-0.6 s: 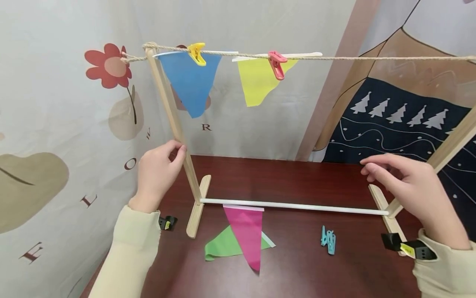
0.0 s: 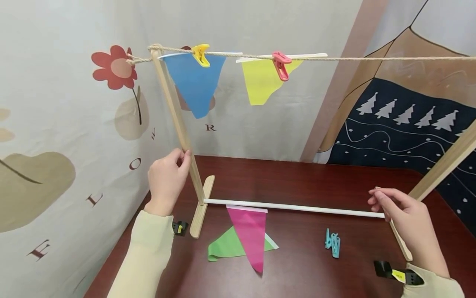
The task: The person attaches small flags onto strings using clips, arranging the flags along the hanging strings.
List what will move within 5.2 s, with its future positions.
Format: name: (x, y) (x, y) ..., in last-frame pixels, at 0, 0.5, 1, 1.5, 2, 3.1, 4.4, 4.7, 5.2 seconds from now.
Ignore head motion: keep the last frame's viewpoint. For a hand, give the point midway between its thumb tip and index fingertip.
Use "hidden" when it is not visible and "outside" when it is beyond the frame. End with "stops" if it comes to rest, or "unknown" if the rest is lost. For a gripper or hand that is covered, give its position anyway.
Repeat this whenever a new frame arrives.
left hand: (178, 159) (180, 166) (189, 181) (207, 190) (212, 197) (223, 197) (239, 209) (240, 215) (240, 220)
right hand: (368, 194) (361, 213) (350, 220) (353, 225) (360, 225) (358, 228) (336, 232) (330, 234) (328, 241)

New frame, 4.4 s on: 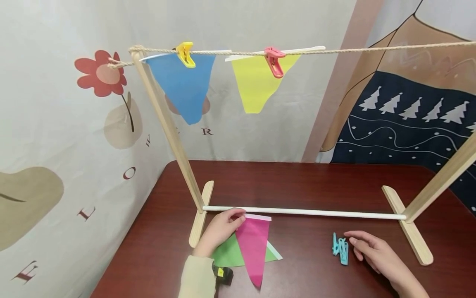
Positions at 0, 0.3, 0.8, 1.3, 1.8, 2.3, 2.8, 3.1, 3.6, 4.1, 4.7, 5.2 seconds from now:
pink triangular flag: (253, 241) (250, 246) (250, 247) (248, 250) (247, 251) (249, 251) (246, 251) (244, 251) (245, 252) (243, 252) (240, 252) (235, 253)
teal clip: (335, 244) (335, 244) (335, 245) (335, 247) (329, 246) (329, 246) (329, 246) (329, 246) (327, 240) stops
green triangular flag: (234, 254) (232, 259) (231, 260) (231, 261) (230, 261) (231, 261) (260, 264) stops
left hand: (239, 216) (241, 222) (240, 227) (239, 227) (238, 229) (236, 223) (234, 225) (230, 226) stops
right hand: (343, 237) (336, 240) (335, 247) (338, 249) (340, 250) (341, 249) (341, 248) (340, 247) (339, 251) (340, 245) stops

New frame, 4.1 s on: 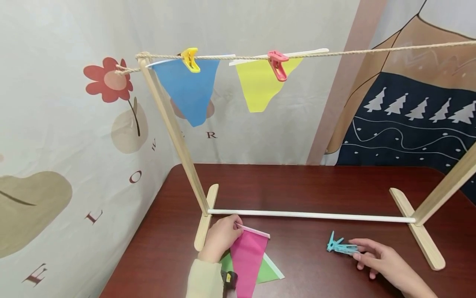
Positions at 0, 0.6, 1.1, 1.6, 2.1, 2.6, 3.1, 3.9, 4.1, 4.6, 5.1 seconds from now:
pink triangular flag: (248, 255) (246, 256) (240, 256) (248, 254) (251, 255) (251, 255) (250, 260) (255, 248) (253, 248) (251, 246) (260, 241)
green triangular flag: (265, 270) (265, 270) (249, 264) stops
left hand: (235, 229) (236, 230) (237, 231) (238, 227) (238, 228) (239, 229) (241, 231) (234, 221) stops

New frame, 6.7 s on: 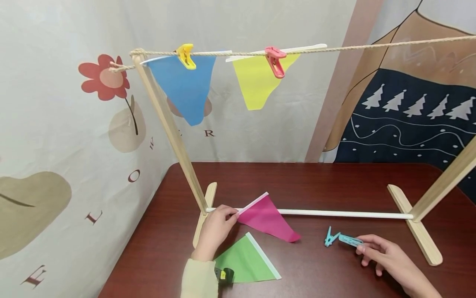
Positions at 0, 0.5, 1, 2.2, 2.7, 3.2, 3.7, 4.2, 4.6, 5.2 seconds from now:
pink triangular flag: (266, 219) (267, 219) (268, 220) (274, 229) (275, 226) (277, 218) (277, 216) (280, 220) (280, 220) (284, 223)
teal clip: (351, 241) (351, 241) (352, 241) (351, 241) (352, 241) (351, 241) (352, 240) (357, 236) (360, 232) (367, 221)
left hand: (232, 215) (234, 216) (235, 216) (235, 218) (236, 214) (238, 214) (240, 213) (243, 214) (244, 213) (249, 214)
right hand: (352, 245) (352, 244) (353, 244) (353, 244) (353, 245) (353, 245) (355, 244) (359, 242) (361, 238) (369, 226)

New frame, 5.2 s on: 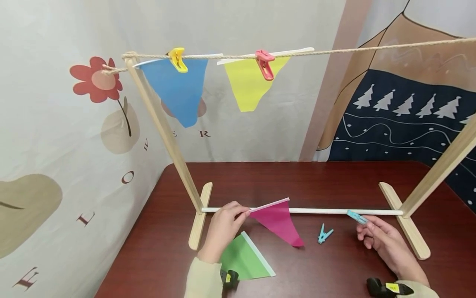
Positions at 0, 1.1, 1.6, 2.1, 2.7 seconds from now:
pink triangular flag: (278, 221) (291, 231) (296, 232) (297, 224) (298, 209)
teal clip: (358, 218) (366, 206) (366, 197) (361, 185) (356, 177)
left hand: (244, 213) (258, 213) (260, 209) (267, 201) (268, 190)
right hand: (360, 223) (369, 209) (368, 199) (365, 187) (358, 177)

